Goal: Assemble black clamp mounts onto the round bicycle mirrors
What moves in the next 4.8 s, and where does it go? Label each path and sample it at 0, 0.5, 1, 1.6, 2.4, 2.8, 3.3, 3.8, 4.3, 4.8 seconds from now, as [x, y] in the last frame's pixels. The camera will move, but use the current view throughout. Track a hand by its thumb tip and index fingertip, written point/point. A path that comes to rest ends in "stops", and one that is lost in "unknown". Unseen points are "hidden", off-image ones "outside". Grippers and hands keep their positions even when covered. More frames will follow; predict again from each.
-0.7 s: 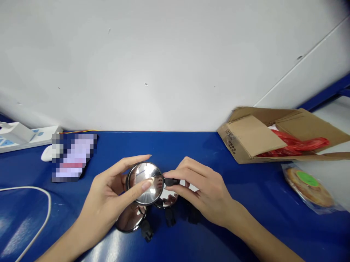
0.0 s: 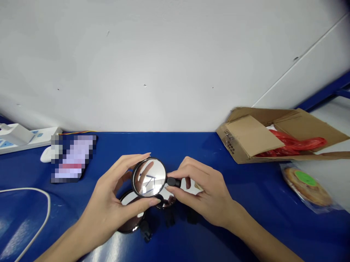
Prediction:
round bicycle mirror: [149, 178] [145, 188] [156, 200] [175, 182] [196, 189] [195, 190] [194, 188] [190, 188] [188, 175] [187, 173]
black clamp mount: [174, 182] [169, 211] [166, 237] [182, 203] [199, 212] [197, 212] [195, 210] [195, 210] [191, 195] [191, 191]
round bicycle mirror: [130, 213] [130, 213] [130, 213] [130, 213] [135, 212] [132, 210] [133, 211] [134, 209] [131, 197] [131, 196]
black clamp mount: [145, 229] [145, 229] [145, 229] [145, 229] [148, 235] [146, 231] [146, 231] [145, 229] [140, 215] [140, 216]
left hand: [156, 196]/[151, 158] [151, 213]/[146, 154] [155, 219]/[154, 159] [153, 191]/[150, 162] [146, 220]/[154, 169] [130, 235]/[148, 169] [130, 237]/[151, 173] [132, 222]/[156, 176] [121, 213]/[149, 166] [122, 212]/[148, 166]
right hand: [167, 188]/[168, 180] [168, 246]/[170, 187] outside/[148, 178] [176, 226]/[163, 172] [198, 238]/[190, 186] [196, 233]/[188, 185] [196, 238]/[178, 169] [193, 236]/[172, 172] [198, 204]/[173, 165] [182, 237]/[167, 165]

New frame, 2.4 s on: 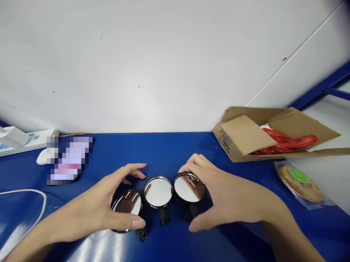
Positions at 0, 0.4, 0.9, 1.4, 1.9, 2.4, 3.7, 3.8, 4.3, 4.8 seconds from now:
round bicycle mirror: [189, 188] [188, 188] [188, 187] [184, 187] [182, 174] [181, 172] [182, 172] [182, 174] [183, 176] [185, 174]
black clamp mount: [192, 210] [189, 210] [188, 208] [189, 208] [185, 194] [185, 190] [186, 188] [186, 189] [185, 191] [187, 190]
round bicycle mirror: [126, 210] [125, 209] [126, 210] [127, 207] [125, 196] [125, 196] [125, 197] [125, 198] [122, 202] [124, 199]
black clamp mount: [141, 233] [139, 230] [139, 230] [138, 227] [135, 214] [134, 215] [134, 217] stops
left hand: [139, 219]/[148, 168] [123, 234]/[143, 169] [124, 236]/[145, 172] [127, 221]/[150, 176] [116, 212]/[143, 166] [117, 212]/[143, 166] [118, 213]/[142, 161] [119, 214]/[143, 161] stops
right hand: [190, 235]/[184, 185] [188, 230]/[182, 184] [188, 235]/[173, 168] [186, 234]/[167, 171] [192, 202]/[168, 164] [175, 236]/[161, 165] [181, 163]/[173, 162] [180, 164]/[173, 158] [179, 215]/[168, 175] [181, 209]/[170, 176]

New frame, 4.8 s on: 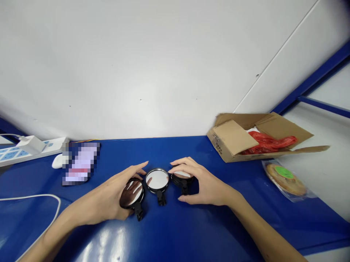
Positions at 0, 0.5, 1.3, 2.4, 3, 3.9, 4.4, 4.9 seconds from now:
black clamp mount: [184, 186] [184, 186] [184, 184] [189, 184] [183, 180] hidden hidden [184, 179]
right hand: [179, 203]/[169, 175] [179, 201]/[169, 168] [185, 174]/[178, 159] [187, 171]/[180, 156] [179, 195]/[174, 163] [170, 200]/[167, 175] [160, 200]/[163, 182] [182, 179]/[176, 164]

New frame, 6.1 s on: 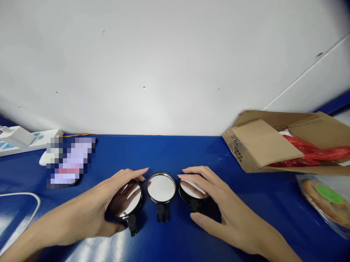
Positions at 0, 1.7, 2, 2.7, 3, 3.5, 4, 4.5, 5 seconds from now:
round bicycle mirror: [125, 199] [124, 202] [124, 202] [124, 202] [124, 202] [124, 202] [124, 201] [117, 187] [135, 187]
black clamp mount: [132, 223] [132, 225] [132, 225] [132, 225] [132, 225] [132, 225] [132, 225] [129, 200] [164, 183]
right hand: [190, 213]/[180, 181] [213, 173]/[197, 167] [212, 174]/[196, 168] [211, 177]/[195, 170] [210, 177]/[195, 170] [210, 179]/[195, 172] [206, 183]/[194, 173] stops

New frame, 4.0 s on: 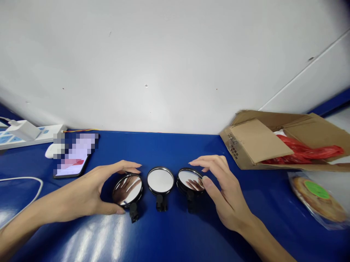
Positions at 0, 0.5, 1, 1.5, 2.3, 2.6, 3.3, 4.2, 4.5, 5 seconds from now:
round bicycle mirror: [127, 189] [122, 175] [140, 171] [135, 184] [122, 184] [123, 183] [124, 181] [126, 175] [136, 161] [153, 149]
black clamp mount: [133, 211] [132, 188] [164, 171] [164, 184] hidden hidden [144, 188] [144, 180] hidden hidden
left hand: [122, 210]/[138, 168] [124, 187]/[128, 154] [153, 178]/[147, 143] [152, 186]/[149, 155] [133, 189]/[147, 178] unknown
right hand: [202, 175]/[191, 167] [202, 176]/[191, 168] [201, 174]/[191, 167] [162, 188]/[162, 181] [151, 194]/[147, 196] [139, 191]/[148, 205] [141, 193]/[151, 192] [143, 184]/[147, 182] [155, 161]/[154, 165] [163, 148]/[165, 151]

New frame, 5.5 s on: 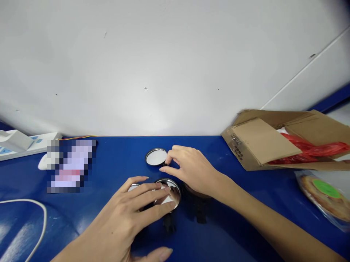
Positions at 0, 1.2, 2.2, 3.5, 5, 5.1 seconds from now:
round bicycle mirror: [156, 156] [144, 152] stops
black clamp mount: hidden [174, 156] [166, 163] [165, 163] hidden hidden
round bicycle mirror: [136, 192] [136, 192] [136, 192] [136, 192] [139, 185] [141, 176]
left hand: [168, 243]/[181, 205] [148, 189]/[152, 168] [147, 187]/[152, 160] [144, 184]/[150, 160] [151, 192]/[150, 179] [148, 182]/[145, 180]
right hand: [162, 166]/[169, 168] [172, 158]/[162, 155] [168, 165]/[160, 166] [163, 172]/[158, 165] [156, 211]/[123, 186] [154, 199]/[127, 172]

